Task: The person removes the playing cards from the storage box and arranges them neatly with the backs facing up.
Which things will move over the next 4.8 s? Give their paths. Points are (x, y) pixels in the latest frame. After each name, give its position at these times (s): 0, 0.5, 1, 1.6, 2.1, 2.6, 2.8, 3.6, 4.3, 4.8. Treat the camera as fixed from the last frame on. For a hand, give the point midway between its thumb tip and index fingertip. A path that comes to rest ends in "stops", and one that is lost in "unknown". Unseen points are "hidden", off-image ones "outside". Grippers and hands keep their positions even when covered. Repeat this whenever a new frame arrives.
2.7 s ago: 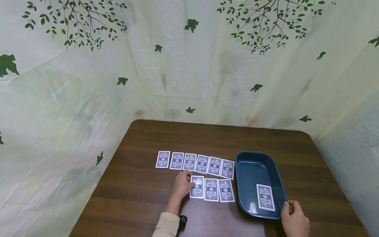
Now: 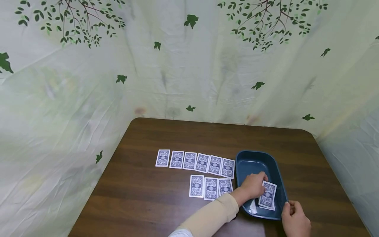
blue-backed playing card: (268, 194) (266, 192) (259, 188) (214, 174) (182, 180) (183, 182) stops
left hand: (261, 184) (260, 180) (253, 175) (207, 162) (174, 170) (173, 174) (174, 173) (176, 174) (206, 162) (256, 184)

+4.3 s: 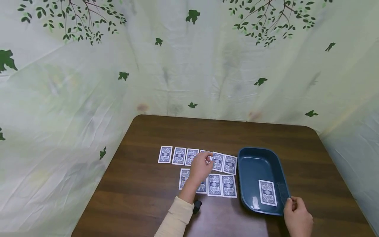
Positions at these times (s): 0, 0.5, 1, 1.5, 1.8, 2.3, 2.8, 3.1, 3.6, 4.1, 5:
blue-backed playing card: (267, 193) (267, 193) (267, 193) (269, 192) (270, 191) (249, 175) (256, 183) (261, 190) (253, 181) (189, 171) (169, 179)
blue-backed playing card: hidden hidden hidden hidden hidden (253, 174) (258, 186) (262, 193) stops
left hand: (208, 159) (258, 180) (257, 188) (258, 185) (260, 181) (240, 162) (248, 170) (253, 180) (241, 169) (180, 161) (160, 168)

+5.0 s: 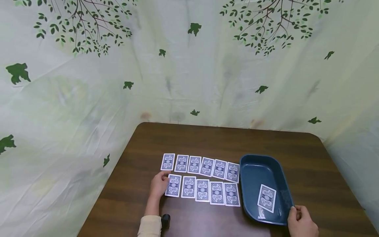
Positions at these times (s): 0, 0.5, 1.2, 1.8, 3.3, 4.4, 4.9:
left hand: (163, 175) (166, 177) (168, 174) (234, 165) (262, 196) (262, 190) (261, 181)

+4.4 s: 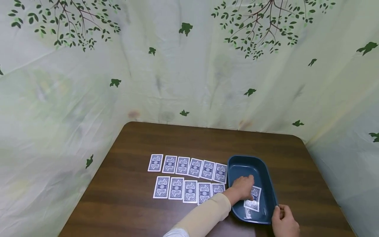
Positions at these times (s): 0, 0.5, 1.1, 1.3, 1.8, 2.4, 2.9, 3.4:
blue-backed playing card: (253, 198) (252, 194) (225, 178) (205, 174) (160, 178) (138, 186) (140, 190) (143, 189)
left hand: (248, 191) (248, 182) (220, 165) (200, 161) (152, 164) (128, 175) (131, 180) (134, 181)

